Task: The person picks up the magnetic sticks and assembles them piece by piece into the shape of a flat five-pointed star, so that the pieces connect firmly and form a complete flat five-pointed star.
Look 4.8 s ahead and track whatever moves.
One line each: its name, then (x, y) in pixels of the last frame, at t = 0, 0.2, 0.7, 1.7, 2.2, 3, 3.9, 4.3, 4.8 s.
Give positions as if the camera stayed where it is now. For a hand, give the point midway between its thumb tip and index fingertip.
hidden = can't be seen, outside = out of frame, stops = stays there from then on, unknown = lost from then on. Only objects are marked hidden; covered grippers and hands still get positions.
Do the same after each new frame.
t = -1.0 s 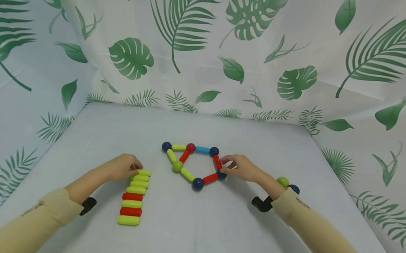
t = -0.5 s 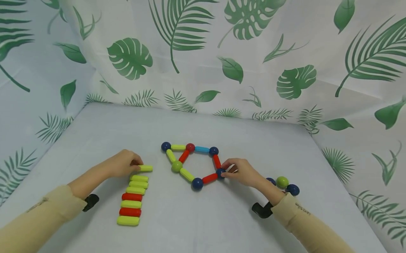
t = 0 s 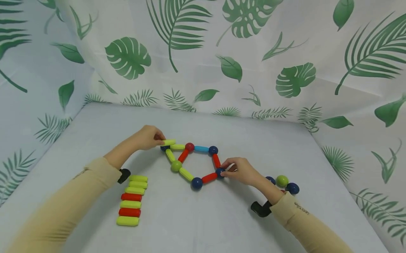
yellow-green magnetic stick: (169, 142) (181, 136) (199, 137) (197, 140) (195, 140) (183, 143) (174, 150) stops
left hand: (171, 143) (184, 137) (201, 139) (181, 138) (172, 147) (172, 169) (177, 183) (179, 185) (159, 174)
right hand: (228, 172) (228, 172) (228, 172) (228, 172) (229, 170) (230, 152) (222, 144) (221, 143) (226, 157)

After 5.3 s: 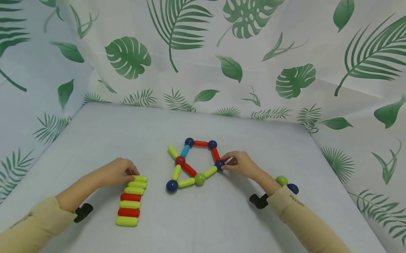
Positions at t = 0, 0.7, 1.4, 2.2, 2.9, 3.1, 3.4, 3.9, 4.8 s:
yellow-green magnetic stick: (173, 151) (173, 151) (173, 151) (173, 151) (173, 150) (175, 147) (180, 143) (191, 142) (195, 142)
yellow-green magnetic stick: (140, 179) (172, 139) (179, 142) (178, 142) (180, 141) (183, 140) (190, 139) (202, 142) (206, 143)
left hand: (144, 178) (176, 140) (183, 141) (185, 159) (180, 184) (175, 180) (169, 169) (170, 151) (172, 148)
right hand: (228, 165) (228, 165) (228, 165) (223, 148) (219, 145) (221, 148) (225, 157) (226, 172) (249, 174)

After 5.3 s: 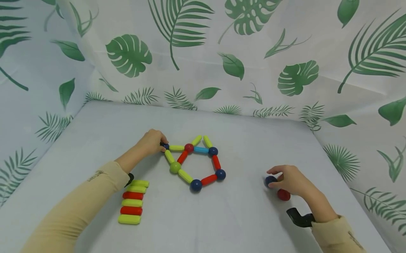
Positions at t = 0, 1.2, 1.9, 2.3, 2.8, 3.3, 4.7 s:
yellow-green magnetic stick: (197, 141) (197, 141) (197, 141) (197, 141) (197, 141) (193, 140) (176, 152)
yellow-green magnetic stick: (207, 141) (207, 141) (207, 141) (207, 141) (207, 141) (204, 140) (181, 143)
dark blue magnetic ball: (271, 182) (213, 135) (202, 132) (202, 133) (203, 133) (197, 133) (169, 143)
left hand: (174, 146) (174, 147) (174, 147) (174, 146) (174, 147) (172, 154) (178, 187)
right hand: (274, 180) (219, 133) (209, 132) (209, 133) (224, 161) (231, 168) (224, 144)

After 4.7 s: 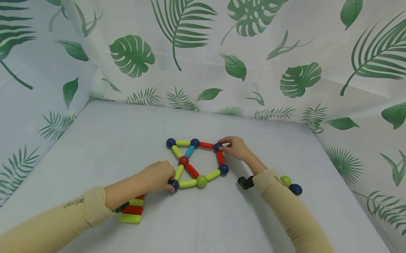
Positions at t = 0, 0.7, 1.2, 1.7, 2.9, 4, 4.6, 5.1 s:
yellow-green magnetic stick: (177, 152) (175, 152) (175, 152) (175, 152) hidden (174, 158) (174, 158) (175, 171)
yellow-green magnetic stick: (183, 143) (181, 143) (181, 143) (181, 143) hidden hidden (180, 148) (173, 159)
yellow-green magnetic stick: (142, 183) (142, 183) (142, 183) (159, 160) (201, 134) (199, 139) (199, 140) (186, 142)
dark blue magnetic ball: (171, 143) (169, 143) (169, 143) (169, 143) (169, 143) hidden (167, 148) (163, 166)
left hand: (179, 187) (160, 178) (146, 183) (162, 160) (203, 137) (194, 145) (173, 148) (170, 166)
right hand: (225, 145) (224, 144) (223, 144) (223, 144) (224, 144) (224, 148) (229, 170) (229, 159)

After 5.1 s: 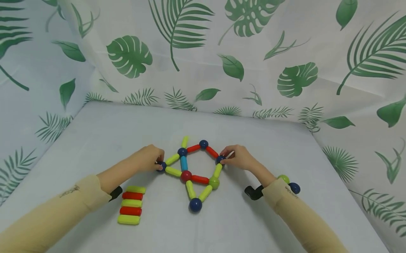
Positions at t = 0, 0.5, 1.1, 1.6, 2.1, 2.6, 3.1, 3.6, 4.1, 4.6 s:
yellow-green magnetic stick: (173, 171) (184, 182) (186, 184) (186, 184) (186, 184) (186, 184) (186, 184) (186, 184) (186, 184) (179, 180)
yellow-green magnetic stick: (172, 160) (175, 171) (176, 174) (176, 174) (176, 174) (176, 174) (176, 174) (176, 174) (175, 171) (174, 168)
yellow-green magnetic stick: (185, 142) (176, 149) (173, 152) (173, 152) (173, 152) (173, 152) (173, 152) (173, 152) (173, 152) (180, 147)
yellow-green magnetic stick: (136, 190) hidden hidden (137, 189) (143, 177) (173, 142) (181, 143) (181, 143) (179, 144) (188, 142)
dark blue magnetic ball: (162, 167) (170, 184) (172, 188) (172, 188) (172, 188) (172, 188) (172, 188) (172, 188) (172, 188) (166, 178)
left hand: (169, 166) (176, 184) (174, 188) (143, 188) (149, 178) (178, 142) (185, 143) (187, 143) (190, 184) (177, 179)
right hand: (227, 159) (224, 148) (221, 146) (221, 146) (221, 146) (221, 146) (221, 146) (221, 146) (220, 146) (227, 155)

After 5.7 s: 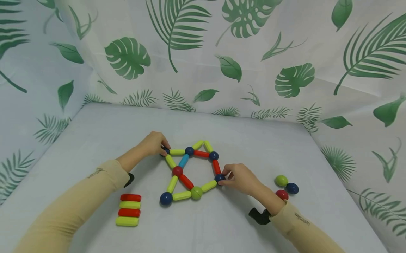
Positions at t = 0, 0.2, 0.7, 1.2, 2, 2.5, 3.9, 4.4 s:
green magnetic ball: (281, 181) (281, 181) (281, 181) (280, 180) (245, 154) (212, 136) (203, 138) (203, 138)
right hand: (227, 181) (231, 179) (275, 169) (285, 177) (251, 152) (219, 135) (223, 156) (228, 177)

